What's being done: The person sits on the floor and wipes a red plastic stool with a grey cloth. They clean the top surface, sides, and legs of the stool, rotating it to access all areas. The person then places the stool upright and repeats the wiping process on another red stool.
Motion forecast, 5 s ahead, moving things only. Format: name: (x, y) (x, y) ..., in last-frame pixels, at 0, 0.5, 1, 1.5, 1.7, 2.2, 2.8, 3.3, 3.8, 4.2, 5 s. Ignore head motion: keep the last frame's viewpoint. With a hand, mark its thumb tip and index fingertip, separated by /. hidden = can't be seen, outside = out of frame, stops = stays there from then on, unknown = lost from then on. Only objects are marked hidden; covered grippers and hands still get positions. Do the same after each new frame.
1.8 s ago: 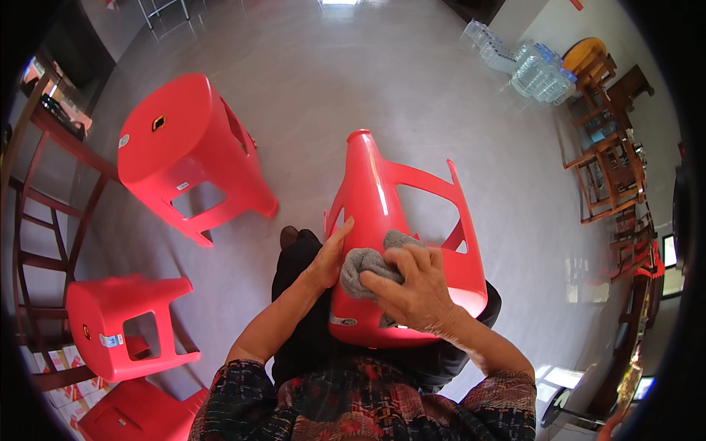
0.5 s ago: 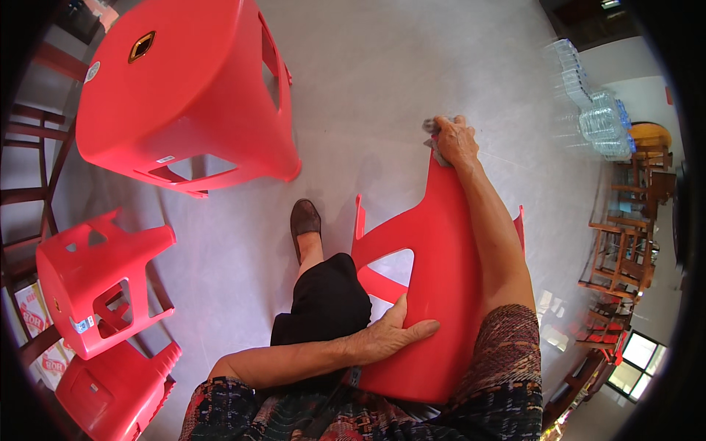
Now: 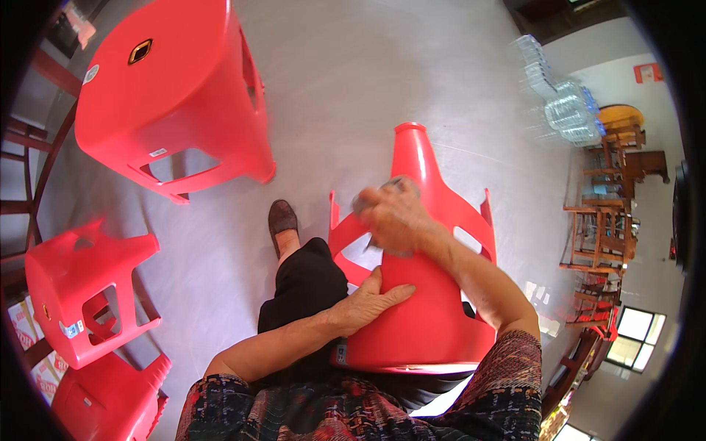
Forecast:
red plastic stool: (414, 270) (419, 281) (424, 283) (420, 289) (423, 290) (425, 298) (431, 299) (422, 302) (425, 294) (427, 294) (449, 297)
grey cloth: (377, 201) (455, 205) (486, 250) (404, 203) (377, 264) (480, 318) (482, 225) (477, 321) (422, 328) (425, 309) (479, 335)
left hand: (412, 285)/(407, 265) (401, 283)/(399, 268) (403, 283)/(403, 265) (400, 280)/(402, 265) (392, 282)/(400, 266) (402, 286)/(406, 270) (390, 279)/(386, 262) (384, 261)/(386, 259) (380, 259)/(391, 261) (399, 268)/(409, 263) (416, 311)/(390, 313)
right hand: (373, 233)/(369, 222) (457, 206)/(455, 190) (484, 239)/(482, 243) (409, 222)/(403, 205) (392, 288)/(384, 269) (474, 342)/(481, 315) (486, 233)/(486, 222) (476, 327)/(472, 314) (419, 350)/(431, 332) (434, 322)/(434, 300) (475, 349)/(491, 327)

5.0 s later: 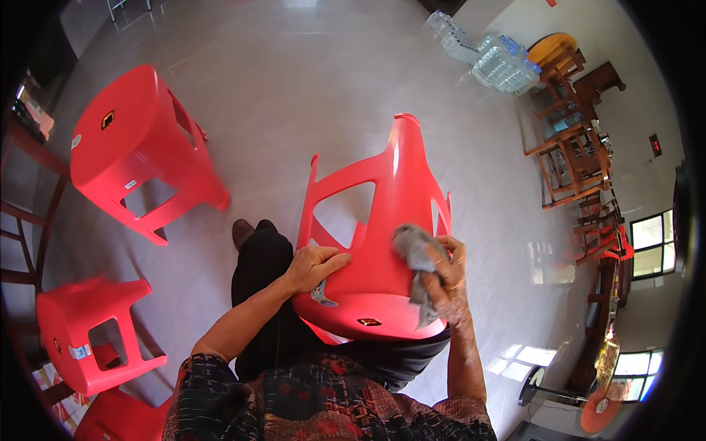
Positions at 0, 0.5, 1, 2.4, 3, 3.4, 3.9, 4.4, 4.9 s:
red plastic stool: (377, 237) (378, 238) (369, 228) (352, 231) (351, 234) (352, 233) (351, 234) (363, 244) (354, 242)
grey cloth: (417, 259) (403, 192) (403, 139) (323, 188) (403, 174) (325, 193) (370, 170) (402, 260) (415, 266)
left hand: (348, 257)/(331, 269) (352, 279)/(322, 282) (354, 282)/(322, 284) (362, 277)/(341, 281) (363, 279)/(346, 278) (366, 282)/(342, 286) (361, 277)/(336, 282) (341, 256)/(334, 252) (313, 227)/(313, 231)
right hand: (423, 277)/(423, 246) (405, 194)/(403, 175) (411, 139)/(401, 127) (344, 203)/(312, 192) (406, 184)/(393, 160) (318, 208)/(307, 196) (364, 179)/(364, 168) (379, 275)/(383, 265) (411, 271)/(408, 266)

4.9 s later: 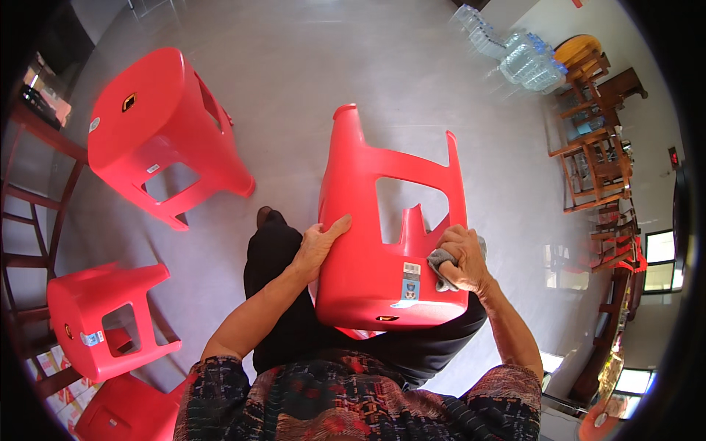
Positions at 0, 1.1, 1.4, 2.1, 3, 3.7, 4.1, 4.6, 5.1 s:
red plastic stool: (388, 237) (380, 226) (372, 220) (375, 227) (381, 232) (383, 228) (387, 222) stops
grey cloth: (447, 265) (360, 187) (365, 131) (367, 168) (453, 194) (469, 157) (378, 228) (398, 117) (336, 173)
left hand: (347, 219)/(345, 222) (367, 242)/(354, 242) (371, 242)/(354, 241) (342, 221)/(357, 233) (349, 230)/(350, 242) (372, 234)/(362, 248) (357, 226)/(364, 242) (384, 247)/(365, 257) (397, 270)/(365, 256)
right hand: (443, 270)/(440, 265) (369, 197)/(362, 173) (371, 138)/(369, 116) (344, 189)/(345, 172) (450, 198)/(457, 196) (481, 158)/(483, 148) (380, 251)/(379, 230) (395, 141)/(394, 123) (339, 189)/(339, 183)

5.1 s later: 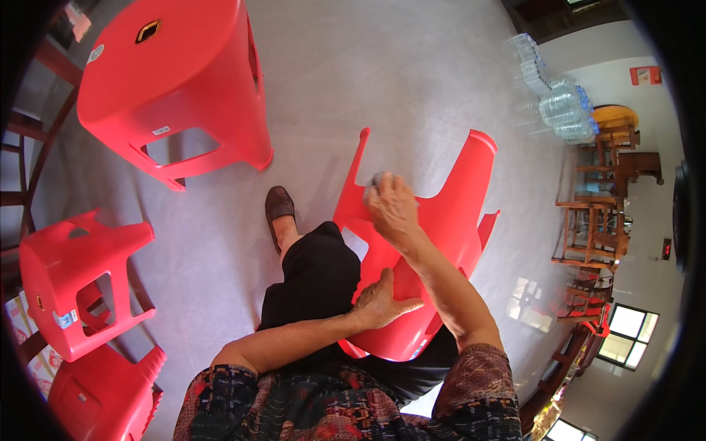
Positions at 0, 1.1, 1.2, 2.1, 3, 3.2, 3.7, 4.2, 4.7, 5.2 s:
red plastic stool: (419, 248) (420, 273) (424, 273) (420, 260) (446, 285) (443, 273) (463, 288) (470, 293) (463, 287) (450, 278)
grey cloth: (378, 182) (376, 321) (389, 323) (420, 324) (479, 295) (475, 286) (502, 283) (474, 278) (481, 234) (444, 219)
left hand: (419, 308)/(386, 280) (376, 235)/(395, 251) (376, 235)/(393, 249) (365, 245)/(374, 239) (423, 196)/(415, 200) (428, 208)/(413, 205) (438, 235)/(420, 211) (417, 265)/(402, 215) (419, 257)/(402, 210) (396, 235)/(395, 212)
right hand: (377, 201)/(378, 193) (375, 340)/(374, 328) (384, 340)/(388, 328) (433, 306)/(421, 295) (492, 266)/(483, 260) (487, 260)/(476, 257) (493, 293)/(504, 285) (451, 298)/(472, 279) (462, 253)/(483, 236) (425, 241)/(442, 215)

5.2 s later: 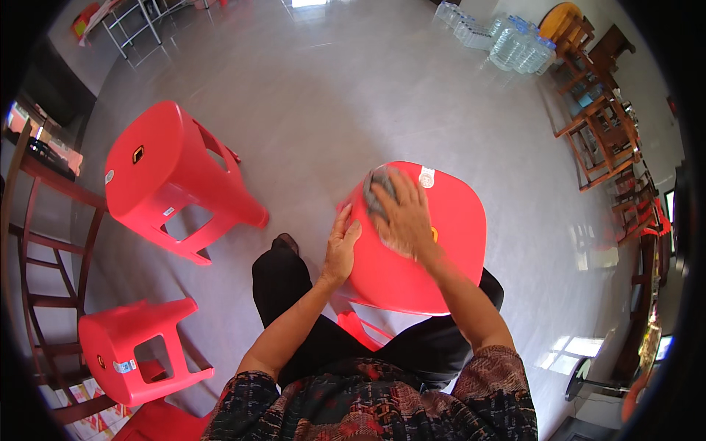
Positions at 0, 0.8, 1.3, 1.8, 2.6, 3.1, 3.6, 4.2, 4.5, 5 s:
red plastic stool: (414, 237) (411, 243) (420, 243) (423, 238) (423, 241) (431, 245) (438, 243) (437, 240) (438, 239) (431, 241)
grey cloth: (379, 191) (337, 247) (419, 330) (430, 231) (468, 243) (434, 294) (467, 268) (424, 223) (413, 252) (413, 297)
left hand: (354, 223)/(352, 208) (297, 200)/(340, 204) (367, 216)/(339, 184) (400, 246)/(394, 213) (396, 248)/(390, 209) (388, 244)/(383, 204) (378, 247)/(378, 206) (374, 254)/(371, 211) (377, 253)/(375, 211) (383, 248)/(379, 207)
right hand: (374, 216)/(375, 189) (343, 279)/(338, 266) (420, 335)/(420, 324) (417, 246)/(422, 228) (465, 235)/(480, 226) (448, 288)/(441, 277) (470, 272)/(469, 252) (427, 213)/(422, 210) (416, 241)/(413, 247) (420, 276)/(406, 287)

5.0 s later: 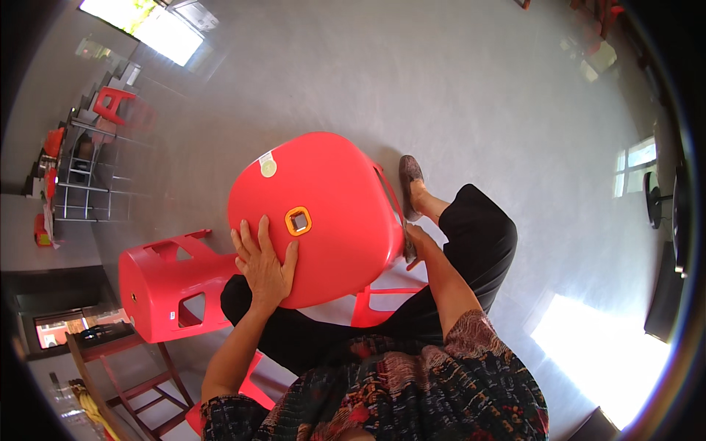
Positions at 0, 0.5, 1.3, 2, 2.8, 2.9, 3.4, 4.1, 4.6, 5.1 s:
red plastic stool: (316, 218) (314, 216) (300, 230) (302, 224) (301, 219) (299, 222) (298, 231) (308, 230) stops
grey cloth: (408, 243) (386, 227) (277, 220) (266, 177) (308, 194) (304, 197) (312, 229) (266, 250) (281, 189) (302, 250)
left hand: (297, 246)/(264, 218) (304, 235)/(271, 212) (318, 245)/(288, 215) (257, 177)/(266, 160) (305, 194)/(309, 191) (298, 194)/(302, 189) (312, 229)/(301, 224) (264, 249)/(269, 246) (275, 196)/(275, 189) (303, 252)/(295, 252)
right hand: (400, 219)/(397, 236) (386, 236)/(387, 212) (315, 215)/(309, 181) (318, 230)/(317, 198) (318, 240)/(324, 208) (317, 238)/(320, 206) (312, 226)/(306, 196) (317, 214)/(306, 188) (318, 220)/(305, 192) (316, 214)/(305, 188)

